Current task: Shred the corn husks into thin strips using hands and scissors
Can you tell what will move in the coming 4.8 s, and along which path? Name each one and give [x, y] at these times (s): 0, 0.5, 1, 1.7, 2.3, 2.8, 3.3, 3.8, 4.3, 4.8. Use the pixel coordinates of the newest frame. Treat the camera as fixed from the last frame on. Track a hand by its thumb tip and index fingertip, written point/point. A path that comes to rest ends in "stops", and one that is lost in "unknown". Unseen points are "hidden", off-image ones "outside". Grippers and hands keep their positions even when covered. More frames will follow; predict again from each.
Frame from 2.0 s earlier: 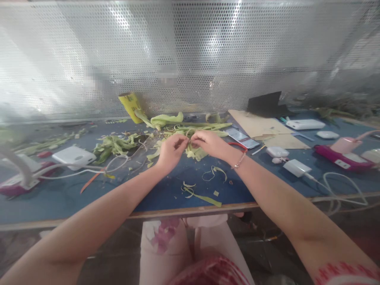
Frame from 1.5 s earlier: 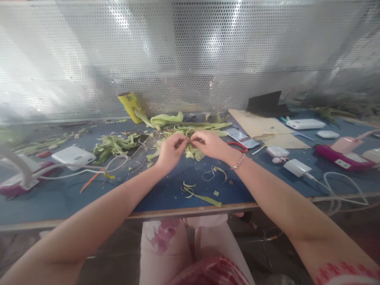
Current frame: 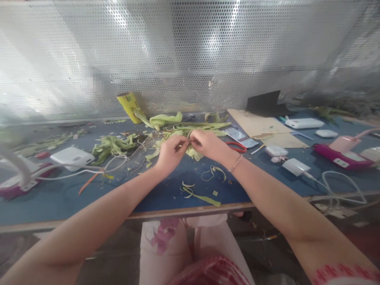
pale green corn husk bundle: [190, 147] [189, 147] [188, 148] [188, 147] [189, 146] [185, 147] [183, 148] [183, 150] [182, 152] [180, 154]
right hand: [193, 144]/[193, 144] [190, 141]/[189, 146] [192, 141]/[191, 144] [194, 141]/[191, 143] [199, 142]/[198, 145] [189, 141]/[193, 147] [186, 141]/[193, 148] [187, 143]/[193, 150] [188, 148]/[194, 152] [187, 149]/[194, 153]

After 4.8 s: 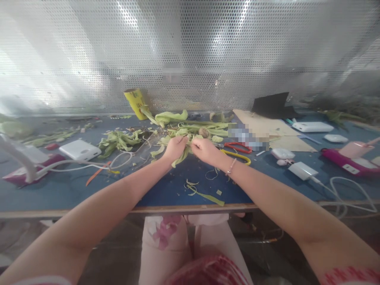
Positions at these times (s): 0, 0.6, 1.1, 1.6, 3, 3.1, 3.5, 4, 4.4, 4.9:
pale green corn husk bundle: [185, 151] [185, 151] [183, 127] [183, 123] [161, 120] [148, 118] [131, 115] [132, 116] [156, 118] [156, 119]
scissors with red and yellow handles: [233, 150] [233, 150] [233, 150] [230, 152] [224, 136] [223, 134] [232, 144] [247, 123] [200, 138] [198, 141]
left hand: [188, 139]/[183, 147] [188, 138]/[182, 147] [196, 139]/[193, 141] [185, 137]/[184, 135] [177, 131]/[174, 128] [169, 127]/[165, 125] [153, 121]/[146, 119] [156, 122]/[149, 120] [176, 128]/[170, 126] [175, 130]/[171, 126]
right hand: [193, 147]/[199, 151] [193, 148]/[200, 150] [198, 142]/[201, 146] [228, 147]/[231, 149] unknown

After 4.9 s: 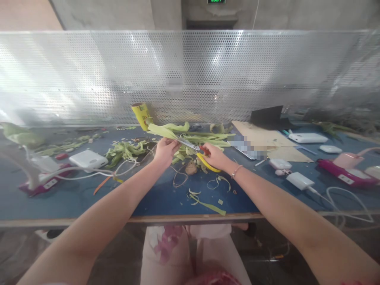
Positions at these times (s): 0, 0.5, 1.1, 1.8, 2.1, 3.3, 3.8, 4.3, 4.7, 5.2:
pale green corn husk bundle: [162, 131] [163, 133] [164, 133] [156, 137] [154, 134] [162, 135] [162, 135] [161, 134] [167, 129] [172, 129]
scissors with red and yellow handles: [200, 151] [200, 151] [200, 152] [203, 146] [203, 150] [203, 153] [203, 153] [204, 157] [218, 160] [231, 160]
ball of brown twine: [191, 169] [191, 169] [191, 169] [191, 169] [191, 169] [191, 169] [191, 169] [191, 169] [191, 169] [204, 147]
left hand: [179, 142]/[175, 138] [178, 140]/[173, 141] [178, 139]/[174, 141] [175, 138]/[172, 136] [173, 135]/[170, 134] [179, 141]/[175, 134] stops
right hand: [198, 157]/[205, 154] [198, 157]/[204, 154] [201, 156]/[203, 155] [201, 154]/[208, 146] [202, 157]/[209, 150] [200, 158]/[207, 153] [200, 158]/[207, 155] [206, 159]/[213, 157] [208, 157]/[214, 154] [200, 147]/[199, 151]

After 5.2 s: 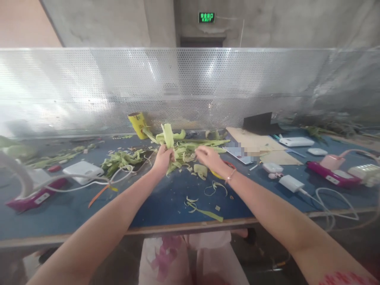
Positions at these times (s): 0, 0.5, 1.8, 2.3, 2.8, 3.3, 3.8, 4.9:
pale green corn husk bundle: [169, 138] [184, 143] [196, 142] [193, 145] [193, 145] [183, 152] [181, 151] [189, 158]
ball of brown twine: [200, 154] hidden [221, 154] stops
left hand: [174, 150]/[170, 150] [182, 152]/[183, 153] [189, 156]/[188, 163] [195, 158]/[192, 160] [194, 159]/[191, 156] [184, 152]/[195, 155] [179, 146]/[192, 148] [186, 153]/[189, 161]

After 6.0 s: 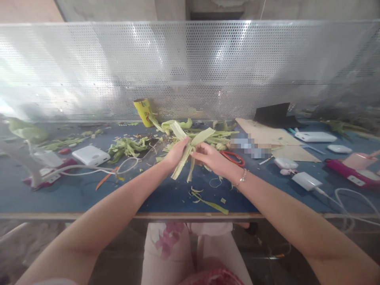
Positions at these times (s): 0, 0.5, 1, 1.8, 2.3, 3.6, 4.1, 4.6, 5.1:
pale green corn husk bundle: [190, 146] [188, 146] [195, 145] [191, 147] [197, 156] [190, 144] [189, 146] [188, 146] [194, 139]
left hand: [189, 137]/[192, 146] [190, 138]/[190, 146] [197, 150]/[189, 144] [194, 142]/[198, 147] unknown
right hand: [190, 153]/[195, 152] [197, 155]/[201, 152] [193, 158]/[197, 158] [204, 150]/[198, 135] [192, 157]/[186, 152] [199, 152]/[192, 153] [188, 166]/[189, 156] [192, 160]/[190, 163] [200, 147]/[200, 151]

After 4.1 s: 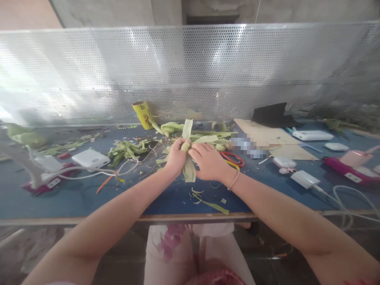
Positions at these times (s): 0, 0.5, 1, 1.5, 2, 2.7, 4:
pale green corn husk bundle: [188, 147] [188, 147] [194, 140] [192, 141] [188, 141] [192, 139] [188, 139]
right hand: [188, 168]/[189, 157] [192, 161]/[190, 164] [199, 148]/[199, 153] [197, 152]/[197, 155] [195, 154]/[196, 158] [196, 144]/[198, 149] [199, 139]/[198, 147]

